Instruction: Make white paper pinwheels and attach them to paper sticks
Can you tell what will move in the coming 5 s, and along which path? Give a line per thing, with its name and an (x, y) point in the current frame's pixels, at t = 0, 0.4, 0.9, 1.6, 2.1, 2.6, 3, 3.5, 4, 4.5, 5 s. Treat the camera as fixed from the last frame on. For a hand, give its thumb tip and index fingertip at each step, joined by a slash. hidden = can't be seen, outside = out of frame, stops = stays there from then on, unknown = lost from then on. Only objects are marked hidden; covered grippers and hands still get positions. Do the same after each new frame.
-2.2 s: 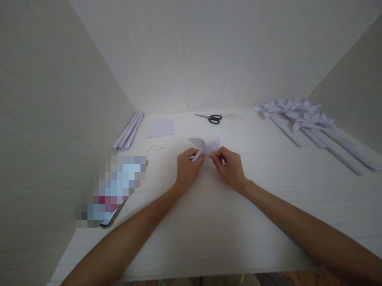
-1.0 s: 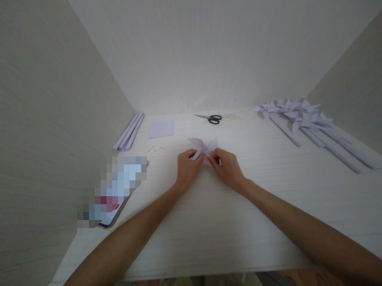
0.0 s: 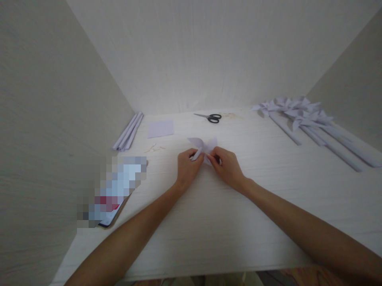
right hand: (207, 156)/(213, 162) (208, 155)/(212, 161) (208, 155)/(212, 162) (207, 155)/(211, 161) (206, 156)/(210, 161) (208, 155)/(212, 160) (208, 155)/(213, 162) (208, 156)/(212, 161) (208, 154)/(212, 164) (207, 156)/(209, 155) (208, 156)/(210, 161)

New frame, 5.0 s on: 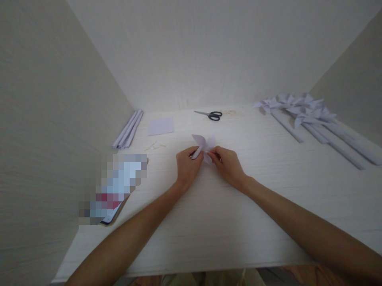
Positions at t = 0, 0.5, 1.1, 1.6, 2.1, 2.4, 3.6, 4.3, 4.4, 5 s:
right hand: (208, 153)/(210, 159) (212, 151)/(211, 159) (211, 155)/(204, 149) (211, 156)/(209, 152) (211, 156)/(210, 153) (214, 157)/(209, 150) (209, 155)/(211, 158) (208, 156)/(208, 155) (210, 154)/(209, 156) (208, 154)/(212, 157)

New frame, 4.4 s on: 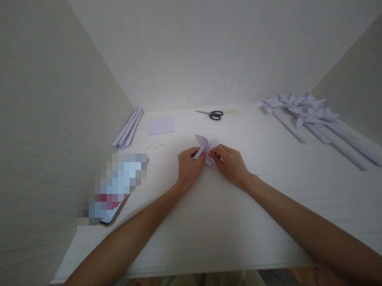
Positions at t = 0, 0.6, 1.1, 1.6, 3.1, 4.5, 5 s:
white paper pinwheel head: (206, 147) (206, 148) (207, 149) (207, 147) (206, 147) (208, 146) (215, 143)
left hand: (204, 153)/(208, 152) (204, 155)/(209, 152) (207, 156)/(211, 155) (204, 153)/(208, 151) (205, 153)/(209, 151) (209, 156)/(213, 152) (202, 150)/(208, 143)
right hand: (212, 154)/(210, 155) (209, 154)/(213, 157) (210, 153)/(213, 157) (211, 154)/(212, 157) (211, 153)/(212, 154) (210, 153)/(212, 156) (219, 148)/(216, 149)

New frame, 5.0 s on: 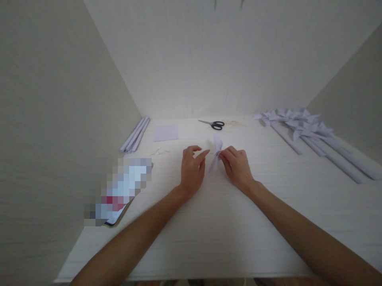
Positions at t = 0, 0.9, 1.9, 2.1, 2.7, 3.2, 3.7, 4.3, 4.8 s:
white paper pinwheel head: (217, 152) (212, 160) (215, 158) (215, 158) (218, 160) stops
left hand: (205, 157)/(210, 151) (209, 162)/(213, 167) (213, 161)/(212, 165) (214, 161)/(212, 165) (217, 164)/(218, 165) (218, 166)/(214, 169) (212, 159)/(213, 166) (216, 160)/(216, 167) (213, 155)/(217, 164)
right hand: (221, 156)/(218, 157) (217, 162)/(216, 169) (219, 161)/(216, 158) (220, 160)/(216, 157) (227, 160)/(218, 160) (223, 165)/(219, 160) (223, 165)/(217, 161) (221, 168)/(216, 165) (220, 164)/(217, 161)

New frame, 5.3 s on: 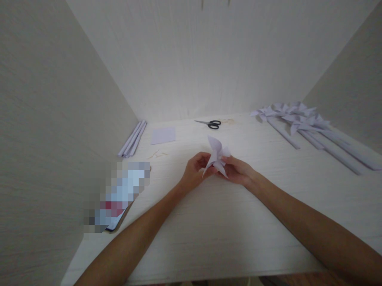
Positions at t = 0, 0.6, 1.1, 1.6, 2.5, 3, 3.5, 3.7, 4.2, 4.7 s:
white paper pinwheel head: (216, 158) (215, 158) (224, 148) (227, 147) (225, 145) (232, 147) (238, 148) (231, 150) (229, 151) (224, 153)
rolled white paper stick: hidden hidden hidden hidden (138, 118) (200, 175) (208, 196) (208, 198) stops
left hand: (219, 170)/(213, 161) (218, 166)/(210, 163) (220, 172)/(212, 158) (166, 138)/(166, 137) (146, 104)/(146, 105) (205, 149)/(208, 149) (219, 167)/(215, 166) (222, 168)/(218, 162) (223, 168)/(221, 163) (223, 169)/(223, 167)
right hand: (218, 158)/(216, 156) (218, 161)/(214, 158) (223, 151)/(222, 148) (224, 151)/(226, 147) (223, 149)/(225, 146) (232, 148)/(234, 148) (236, 148)/(236, 150) (232, 150)/(231, 153) (230, 152)/(229, 154) (227, 154)/(226, 151)

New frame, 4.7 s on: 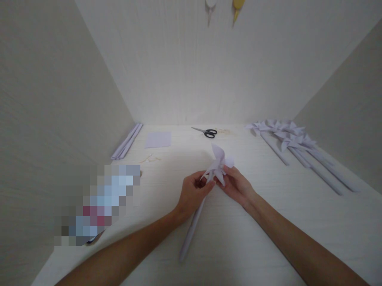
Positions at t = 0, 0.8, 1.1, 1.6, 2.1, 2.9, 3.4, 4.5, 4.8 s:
rolled white paper stick: (198, 213) (197, 216) (196, 216) (200, 219) (205, 217) (205, 219) (205, 216) (212, 202) (212, 201)
left hand: (216, 182)/(216, 178) (216, 184)/(217, 178) (216, 184)/(217, 178) (218, 185)/(216, 178) (219, 187)/(212, 192) (218, 188)/(210, 192) (220, 186)/(213, 191) (220, 195)/(215, 195) (221, 195)/(215, 195)
right hand: (221, 166)/(220, 163) (219, 167)/(217, 164) (219, 168)/(217, 163) (219, 168)/(216, 165) (220, 167)/(220, 166) (220, 168)/(219, 167) (222, 166)/(221, 165) (226, 158)/(227, 158) (227, 157)/(226, 160)

